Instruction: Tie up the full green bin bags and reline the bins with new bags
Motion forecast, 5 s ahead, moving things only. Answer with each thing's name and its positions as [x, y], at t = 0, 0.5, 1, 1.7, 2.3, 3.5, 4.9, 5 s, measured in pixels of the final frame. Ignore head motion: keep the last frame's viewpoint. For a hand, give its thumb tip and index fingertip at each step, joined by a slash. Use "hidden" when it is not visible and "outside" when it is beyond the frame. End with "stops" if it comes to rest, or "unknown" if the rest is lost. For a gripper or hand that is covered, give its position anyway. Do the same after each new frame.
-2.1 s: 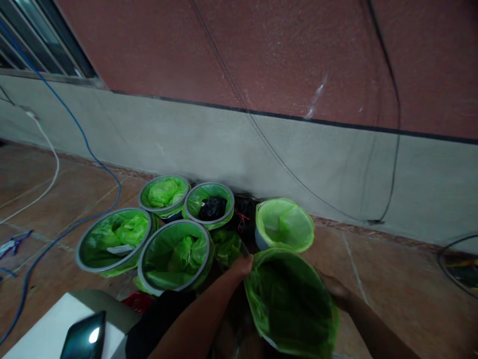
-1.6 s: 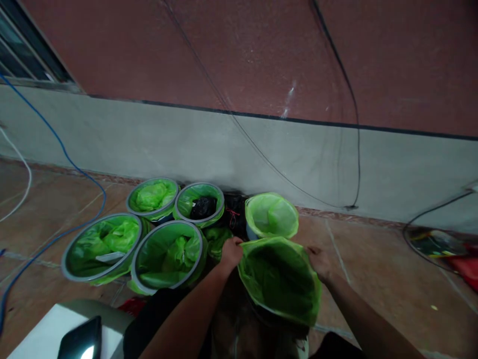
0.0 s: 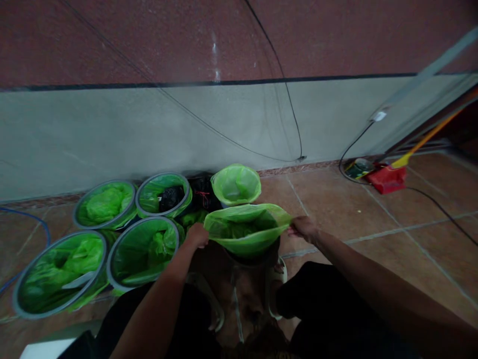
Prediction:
green drawstring bin bag: [247, 228] [249, 227] [249, 226] [250, 228] [246, 233] [248, 237] stops
left hand: [210, 237]/[210, 241] [212, 219]/[208, 211] [239, 245]/[239, 244] [247, 237]/[247, 242] [245, 205]/[251, 209] [256, 222]/[261, 224] [252, 225]/[256, 232] [251, 223]/[255, 232]

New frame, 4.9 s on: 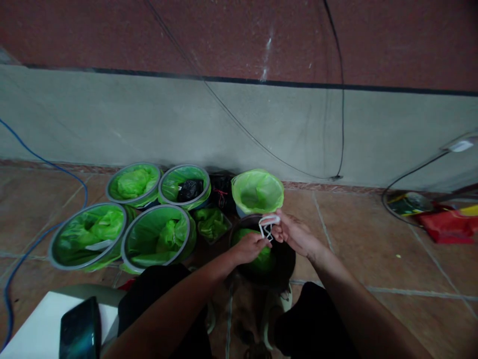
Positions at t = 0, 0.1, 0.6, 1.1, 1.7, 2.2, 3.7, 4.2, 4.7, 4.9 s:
left hand: [268, 241]/[270, 250] [267, 239]/[269, 249] [261, 236]/[262, 244] [262, 250]/[268, 249] [260, 237]/[256, 240] [259, 237]/[255, 242] [261, 232]/[263, 238] [259, 230]/[260, 232] [258, 237]/[258, 235] [255, 237]/[260, 236]
right hand: [274, 212]/[265, 224] [275, 211]/[264, 219] [265, 241]/[267, 248] [263, 237]/[255, 237] [262, 235]/[260, 238] [268, 231]/[267, 236] [266, 218]/[260, 225] [256, 231]/[257, 235] [257, 240]/[262, 241] [259, 242]/[261, 243]

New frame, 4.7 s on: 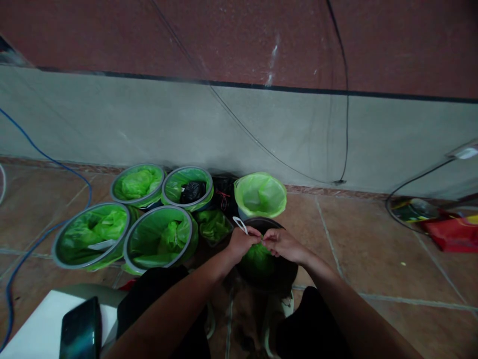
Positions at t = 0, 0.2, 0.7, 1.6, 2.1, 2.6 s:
green drawstring bin bag: [260, 259] [261, 261] [263, 261] [260, 262] [262, 260] [271, 261]
left hand: [260, 241]/[261, 238] [258, 241]/[263, 239] [259, 237]/[263, 230] [252, 241]/[257, 243] [263, 237]/[260, 224] [265, 237]/[259, 247]
right hand: [260, 244]/[265, 245] [262, 246]/[264, 247] [260, 239]/[260, 243] [278, 245]/[268, 236] [263, 246]/[259, 249] [278, 216]/[283, 207]

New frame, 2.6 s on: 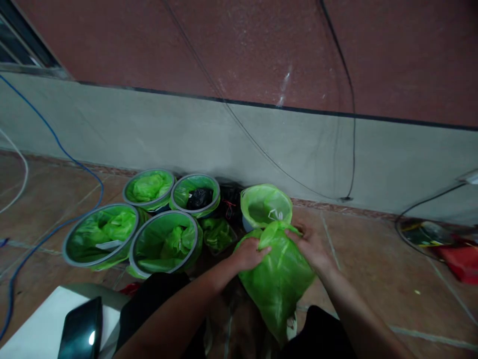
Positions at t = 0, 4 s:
green drawstring bin bag: [276, 274] [219, 190]
left hand: [271, 249]/[265, 259] [148, 195]/[148, 197]
right hand: [286, 229]/[290, 220] [197, 213]/[206, 212]

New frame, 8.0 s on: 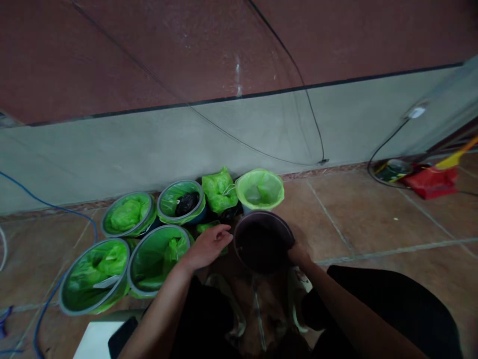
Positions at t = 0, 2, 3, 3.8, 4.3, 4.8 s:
empty green bin bag: [208, 233] [208, 233] [208, 233] [204, 229] [224, 211] [284, 196]
left hand: [233, 235]/[233, 230] [247, 240]/[244, 236] unknown

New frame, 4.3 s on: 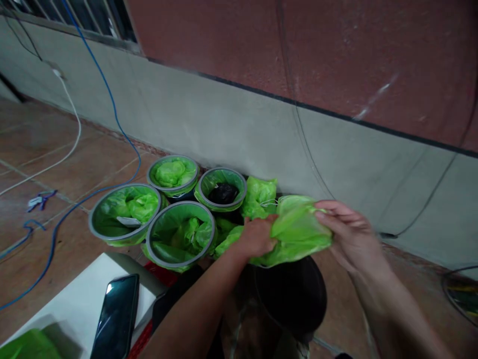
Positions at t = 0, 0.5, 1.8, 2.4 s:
empty green bin bag: [288, 234] [370, 263] [343, 257] [336, 281]
left hand: [275, 241]/[275, 217] [268, 224]/[275, 216] [276, 218]/[280, 204] [317, 232]/[311, 229]
right hand: [317, 212]/[317, 206] outside [460, 307]/[441, 292] [353, 285]/[348, 268]

